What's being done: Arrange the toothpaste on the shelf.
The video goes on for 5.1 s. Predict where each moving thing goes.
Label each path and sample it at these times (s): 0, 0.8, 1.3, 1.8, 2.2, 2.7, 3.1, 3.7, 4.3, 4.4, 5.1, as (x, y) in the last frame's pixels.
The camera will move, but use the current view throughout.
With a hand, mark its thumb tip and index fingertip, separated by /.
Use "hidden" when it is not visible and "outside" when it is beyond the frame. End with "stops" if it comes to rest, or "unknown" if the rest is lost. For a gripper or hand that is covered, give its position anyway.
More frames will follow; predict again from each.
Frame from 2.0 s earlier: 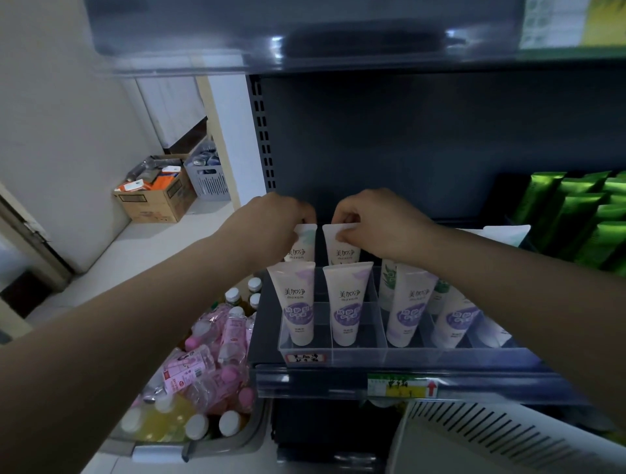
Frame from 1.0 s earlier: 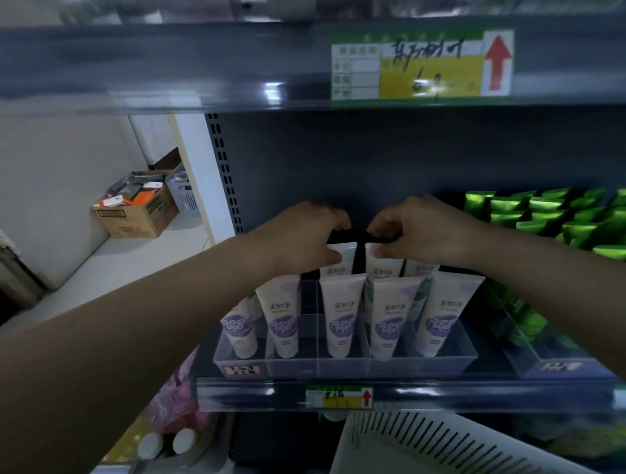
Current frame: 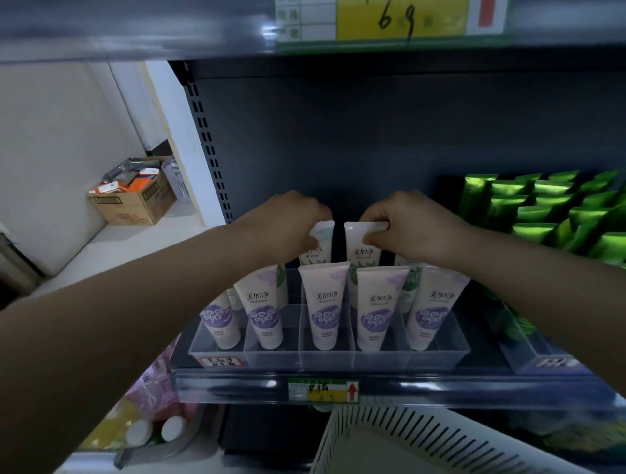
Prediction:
white tube with green print: (409, 276) (409, 276) (409, 276) (409, 276) (409, 276) (409, 276) (409, 276) (420, 243) (424, 241) (425, 240) (446, 266)
white tube with purple print: (325, 305) (325, 305) (326, 307) (318, 304) (318, 306) (320, 308) (340, 309) stops
white tube with purple print: (377, 308) (376, 309) (375, 309) (368, 303) (369, 304) (375, 307) (392, 302) stops
left hand: (316, 237)/(324, 227) (330, 245)/(336, 238) (337, 284)/(340, 263) (317, 278)/(328, 263) (316, 279)/(330, 259) (314, 284)/(331, 258) (414, 231)/(424, 196) (414, 243)/(417, 234) (410, 238)/(414, 236) (409, 239)/(410, 235) (564, 241)/(564, 201)
right hand: (367, 236)/(356, 233) (367, 267)/(357, 256) (372, 289)/(370, 292) (363, 278)/(374, 281) (363, 278)/(372, 279) (378, 286)/(362, 256) (443, 281)/(424, 240) (446, 281)/(447, 279) (441, 275)/(441, 278) (441, 279)/(443, 281) (624, 264)/(599, 228)

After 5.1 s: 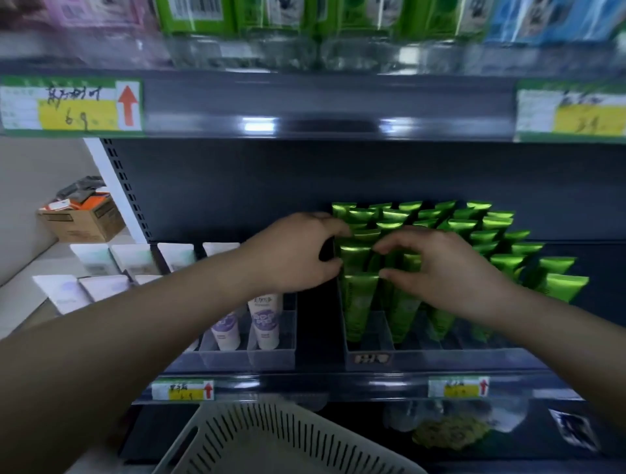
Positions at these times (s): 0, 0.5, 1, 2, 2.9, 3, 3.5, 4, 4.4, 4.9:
shiny green tube: hidden hidden hidden hidden hidden hidden (366, 236) (362, 240) (353, 238) (351, 239)
left hand: (342, 258)/(354, 227) (361, 288)/(362, 267) (356, 282)/(358, 268) (346, 247)/(348, 238) (341, 245)/(346, 244) (343, 245)/(347, 243) (333, 227)/(336, 217) (346, 223)/(349, 221) (339, 216)/(345, 217) (337, 218)/(343, 218)
right hand: (379, 275)/(369, 248) (415, 288)/(406, 270) (410, 286)/(401, 271) (379, 252)/(367, 244) (357, 256)/(350, 255) (356, 259)/(349, 254) (373, 221)/(368, 219) (372, 231)/(363, 229) (356, 228)/(350, 230) (353, 233)/(346, 231)

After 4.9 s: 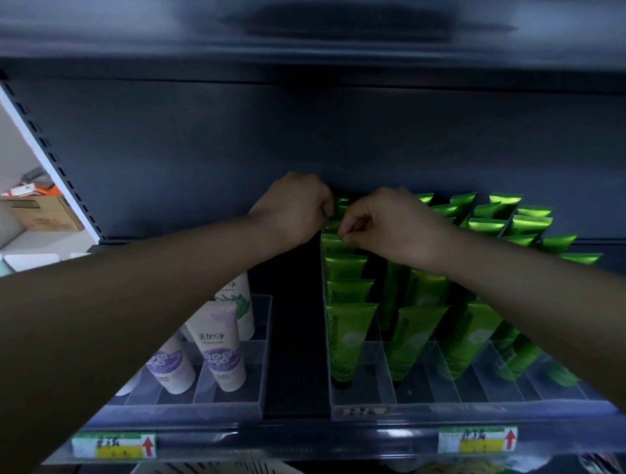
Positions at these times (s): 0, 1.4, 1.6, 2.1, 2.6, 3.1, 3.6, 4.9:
shiny green tube: hidden hidden hidden (398, 213) (398, 213) (391, 212) (381, 214) hidden
left hand: (323, 215)/(331, 215) (327, 188)/(325, 192) (325, 188)/(321, 192) (331, 194)/(336, 179) (376, 205)/(377, 191) (372, 198)/(375, 194) (369, 191)/(365, 197) (383, 219)/(392, 211)
right hand: (343, 237)/(334, 234) (341, 197)/(332, 200) (337, 202)/(327, 203) (364, 185)/(357, 175) (397, 207)/(390, 199) (393, 208)/(387, 206) (379, 209)/(371, 206) (418, 240)/(408, 233)

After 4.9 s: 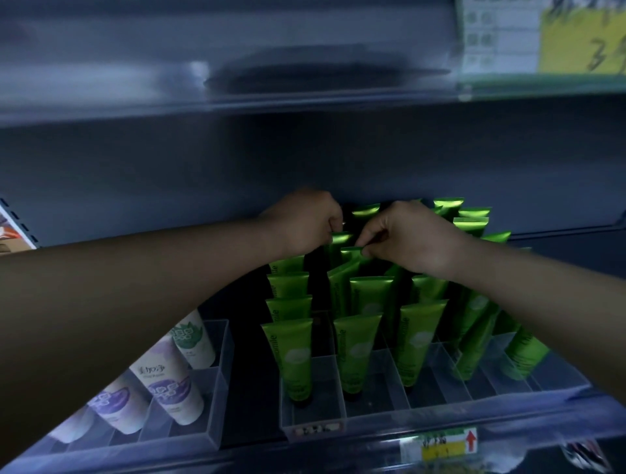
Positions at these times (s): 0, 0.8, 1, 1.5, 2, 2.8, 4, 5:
shiny green tube: (353, 255) (335, 261) (336, 259) (337, 257) hidden hidden hidden hidden
shiny green tube: (339, 285) (339, 285) (339, 285) (339, 285) (340, 281) (340, 271) (347, 276) (347, 276)
shiny green tube: (371, 295) (371, 295) (371, 295) (371, 295) (369, 293) (351, 299) stops
left hand: (330, 234)/(339, 225) (323, 229)/(331, 225) (322, 230)/(332, 224) (323, 223)/(336, 214) (346, 266)/(346, 256) (334, 257)/(341, 257) (401, 247)/(407, 236) (387, 250)/(405, 251)
right hand: (362, 251)/(352, 245) (342, 254)/(334, 250) (347, 253)/(336, 248) (377, 240)/(357, 231) (374, 279)/(364, 268) (360, 284)/(348, 284) (443, 264)/(430, 259) (430, 304)/(417, 296)

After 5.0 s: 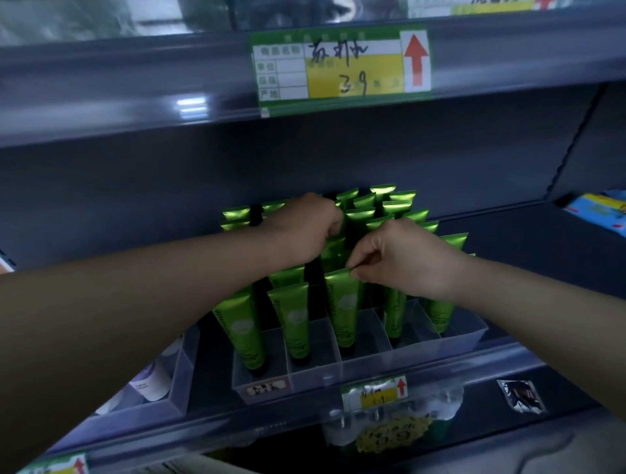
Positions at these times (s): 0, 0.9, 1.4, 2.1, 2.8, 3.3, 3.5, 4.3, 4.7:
shiny green tube: hidden (355, 261) (342, 263) (334, 265) stops
left hand: (319, 233)/(335, 233) (333, 217)/(331, 218) (327, 227)/(333, 223) (315, 228)/(319, 227) (294, 196)/(299, 188) (301, 204)/(309, 196) (299, 199)/(309, 197) (298, 193)/(310, 193) (341, 187)/(349, 183)
right hand: (350, 274)/(341, 268) (360, 244)/(346, 240) (350, 254)/(340, 252) (339, 260)/(332, 254) (354, 193)/(341, 191) (333, 202)/(324, 203) (330, 204)/(324, 203) (324, 201)/(316, 193) (387, 187)/(379, 183)

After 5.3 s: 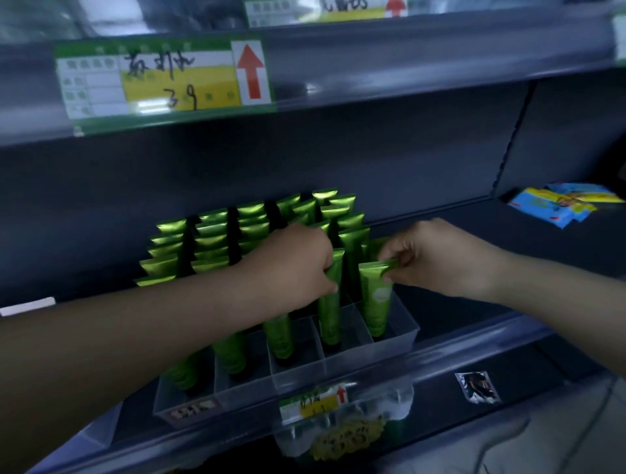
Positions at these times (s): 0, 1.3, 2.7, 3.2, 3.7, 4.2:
left hand: (337, 285)/(314, 274) (307, 234)/(311, 224) (291, 247)/(296, 231) (306, 217)/(300, 213) (295, 220)/(298, 218) (292, 213)/(296, 218)
right hand: (380, 279)/(375, 269) (328, 245)/(319, 236) (317, 237)/(314, 230) (317, 226)/(306, 219) (312, 227)/(305, 223) (304, 228)/(297, 224)

